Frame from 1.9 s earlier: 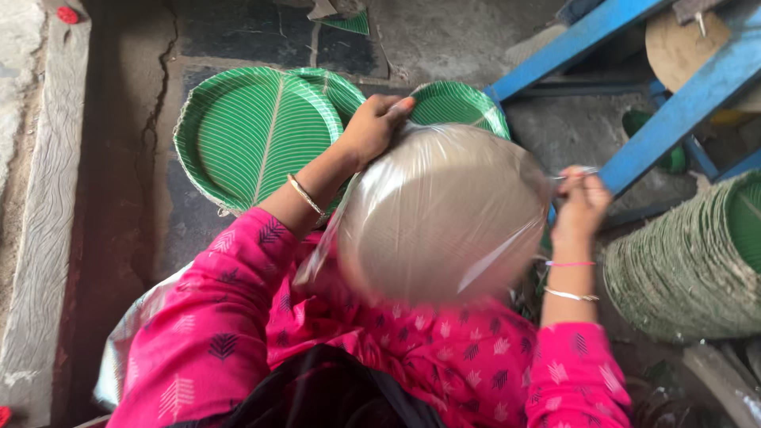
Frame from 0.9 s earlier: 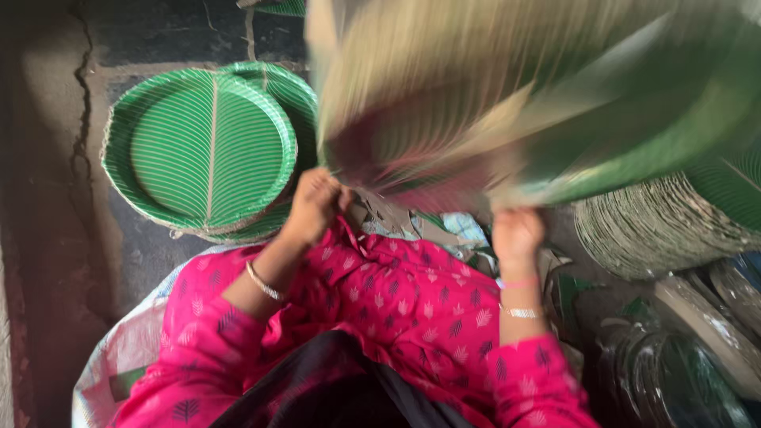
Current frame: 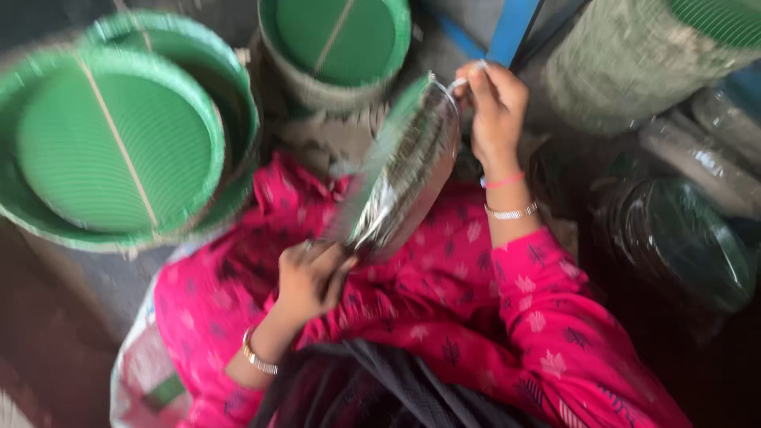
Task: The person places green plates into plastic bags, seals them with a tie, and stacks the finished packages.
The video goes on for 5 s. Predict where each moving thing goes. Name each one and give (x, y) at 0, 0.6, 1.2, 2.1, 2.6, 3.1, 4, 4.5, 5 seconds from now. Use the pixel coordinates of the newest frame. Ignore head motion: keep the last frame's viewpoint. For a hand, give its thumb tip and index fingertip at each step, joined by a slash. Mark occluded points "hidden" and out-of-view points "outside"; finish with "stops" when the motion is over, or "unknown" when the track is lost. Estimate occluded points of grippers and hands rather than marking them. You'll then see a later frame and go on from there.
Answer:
stack of green plates in a plastic bag: (398, 169) (371, 178) (367, 177) (375, 168) (381, 177) (368, 203) (374, 204) (363, 194) (366, 198)
left hand: (358, 258)/(350, 251) (399, 295)/(400, 288) (387, 291)/(382, 286) (379, 256)/(379, 261) (377, 267)/(376, 270) (378, 275)/(375, 276) (383, 270)/(388, 274) (381, 267)/(379, 269) (382, 270)/(378, 270)
right hand: (483, 71)/(472, 78) (418, 97)/(418, 93) (426, 112)/(411, 96) (448, 104)/(441, 97) (457, 128)/(450, 117) (450, 145)/(448, 138) (433, 141)/(443, 143) (431, 131)/(429, 118) (436, 125)/(441, 130)

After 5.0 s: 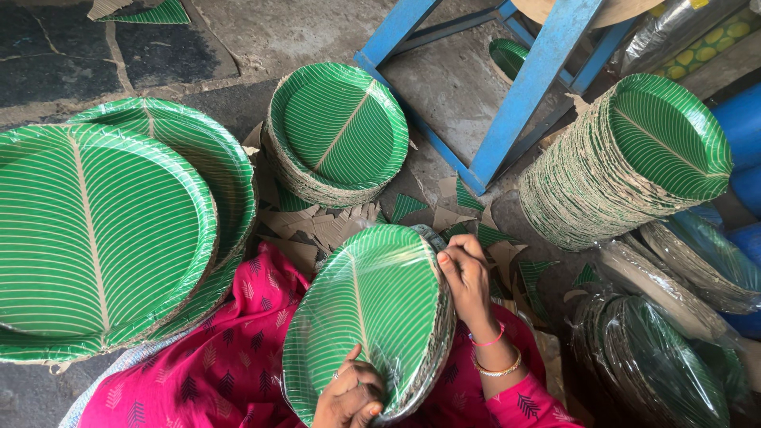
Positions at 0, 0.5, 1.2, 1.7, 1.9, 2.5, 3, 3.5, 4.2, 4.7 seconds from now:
stack of green plates in a plastic bag: (369, 321) (371, 324) (370, 317) (369, 318) (372, 322) (364, 325) (371, 324) (371, 315) (367, 325) (351, 345)
left hand: (383, 406)/(376, 402) (388, 417)/(383, 411) (395, 421)/(388, 416) (392, 419)/(386, 416) (392, 420)/(386, 417) (395, 422)/(381, 414) (396, 426)/(385, 415) (388, 411)/(382, 407) (370, 407)/(359, 401) (258, 321)/(256, 316)
right hand: (442, 255)/(443, 257) (452, 269)/(445, 267) (440, 247)/(428, 246) (438, 253)/(435, 244) (449, 269)/(444, 260) (445, 272)/(444, 285) (457, 271)/(447, 278) (445, 252)/(446, 244) (454, 269)/(451, 264) (444, 339)/(434, 319)

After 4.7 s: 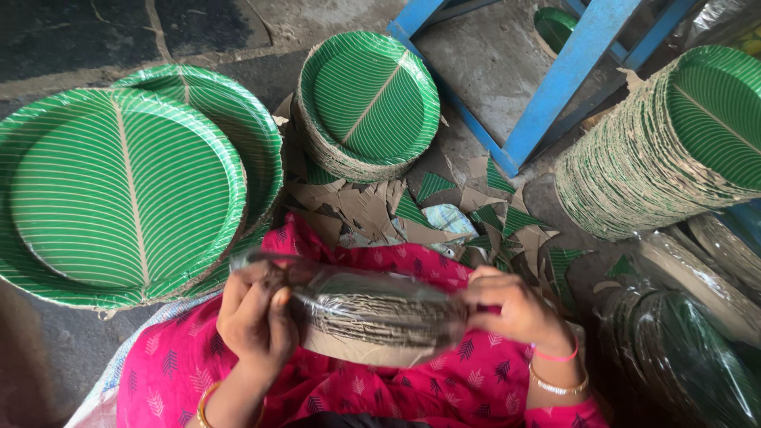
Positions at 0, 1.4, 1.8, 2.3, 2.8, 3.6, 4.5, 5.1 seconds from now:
stack of green plates in a plastic bag: (375, 315) (446, 273) (379, 293) (419, 313) (365, 286) (351, 296) (371, 275) (379, 281)
left hand: (287, 284)/(286, 280) (298, 263)/(293, 260) (257, 218)/(265, 223) (402, 347)/(401, 343) (398, 286)/(388, 271) (388, 331)/(376, 307) (390, 285)/(385, 223) (392, 277)/(393, 229)
right hand: (468, 318)/(459, 298) (509, 280)/(510, 252) (512, 316)/(509, 307) (473, 366)/(458, 342) (390, 292)/(391, 263) (368, 329)/(383, 309) (410, 256)/(408, 252) (399, 269)/(405, 252)

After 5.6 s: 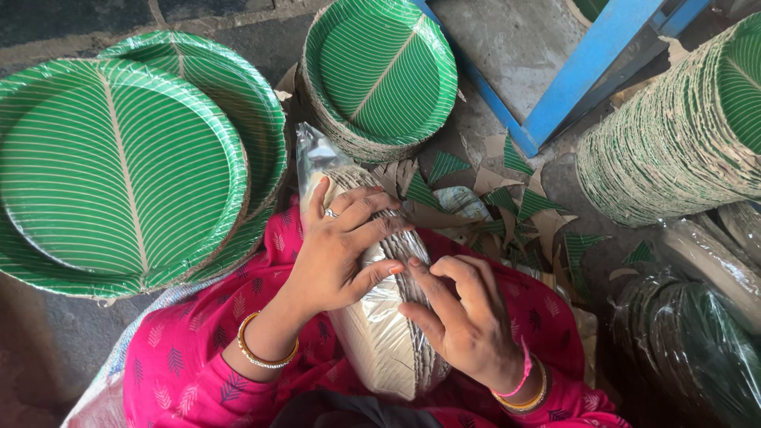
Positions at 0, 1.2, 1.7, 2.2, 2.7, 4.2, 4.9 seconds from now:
stack of green plates in a plastic bag: (375, 279) (386, 291) (393, 290) (383, 281) (380, 276) (379, 281) (375, 282)
left hand: (405, 271)/(407, 225) (456, 308)/(444, 254) (454, 308)/(446, 264) (436, 281)/(434, 236) (428, 277)/(424, 231) (434, 303)/(424, 256) (430, 304)/(425, 241)
right hand: (401, 309)/(411, 263) (476, 300)/(477, 293) (482, 329)/(485, 319) (473, 287)/(470, 277) (456, 277)/(465, 265) (446, 286)/(448, 246) (438, 272)/(472, 258)

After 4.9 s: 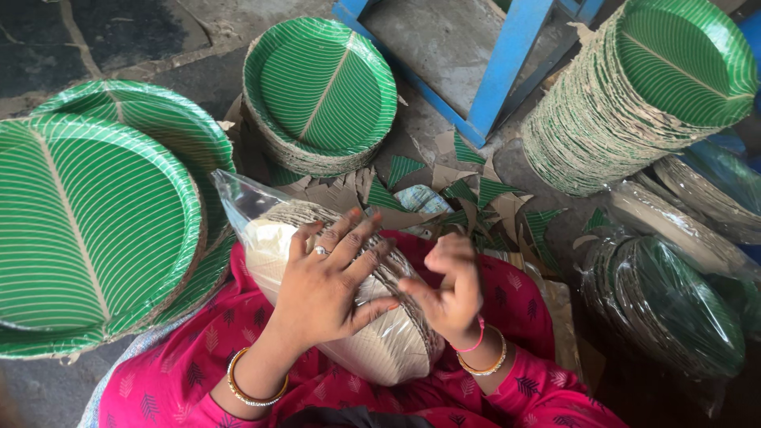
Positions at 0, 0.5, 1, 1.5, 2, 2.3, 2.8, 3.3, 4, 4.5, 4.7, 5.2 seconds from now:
stack of green plates in a plastic bag: (345, 289) (337, 287) (332, 283) (322, 285) (341, 251) (384, 195) (689, 262) hidden hidden hidden hidden hidden
left hand: (400, 302)/(386, 242) (392, 283)/(376, 232) (381, 274)/(355, 227) (376, 273)/(357, 229) (292, 217)/(271, 191) (283, 257)/(277, 237) (284, 258)/(279, 236) (283, 257)/(279, 235) (279, 248)/(267, 230) (267, 223)/(265, 216) (281, 239)/(270, 219) (289, 245)/(280, 221)
right hand: (404, 270)/(433, 252) (398, 285)/(411, 281) (388, 367)/(401, 275) (384, 333)/(437, 263) (413, 300)/(451, 239) (447, 297)/(497, 257) (726, 260)/outside unknown

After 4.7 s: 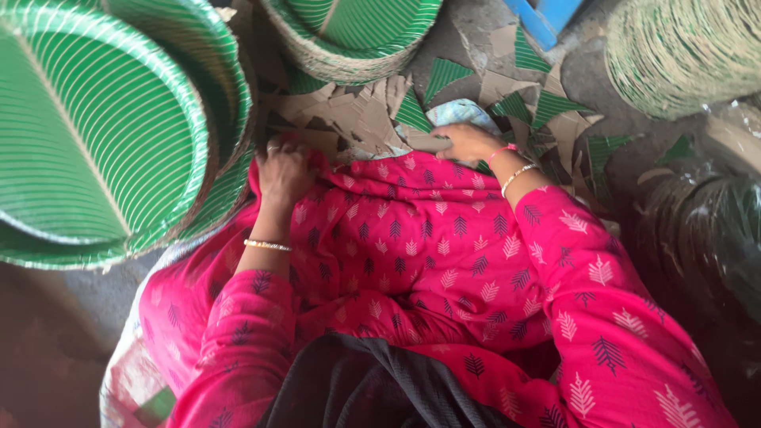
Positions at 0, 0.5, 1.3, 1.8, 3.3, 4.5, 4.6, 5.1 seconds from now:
empty clear plastic bag: (665, 280) (665, 280) (665, 280) (665, 280) (603, 275) (665, 177) (673, 157) (405, 156)
left hand: (313, 165)/(301, 142) (322, 172)/(311, 145) (321, 179)/(314, 152) (312, 170)/(304, 147) (319, 190)/(314, 163) (323, 182)/(322, 156) (326, 179)/(324, 157) (308, 167)/(307, 120)
right hand: (441, 159)/(435, 136) (453, 152)/(444, 127) (569, 140)/(575, 126) (526, 220)/(528, 210) (558, 204)/(554, 197) (692, 120)/(696, 115) (678, 97)/(679, 92) (349, 245)/(349, 240)

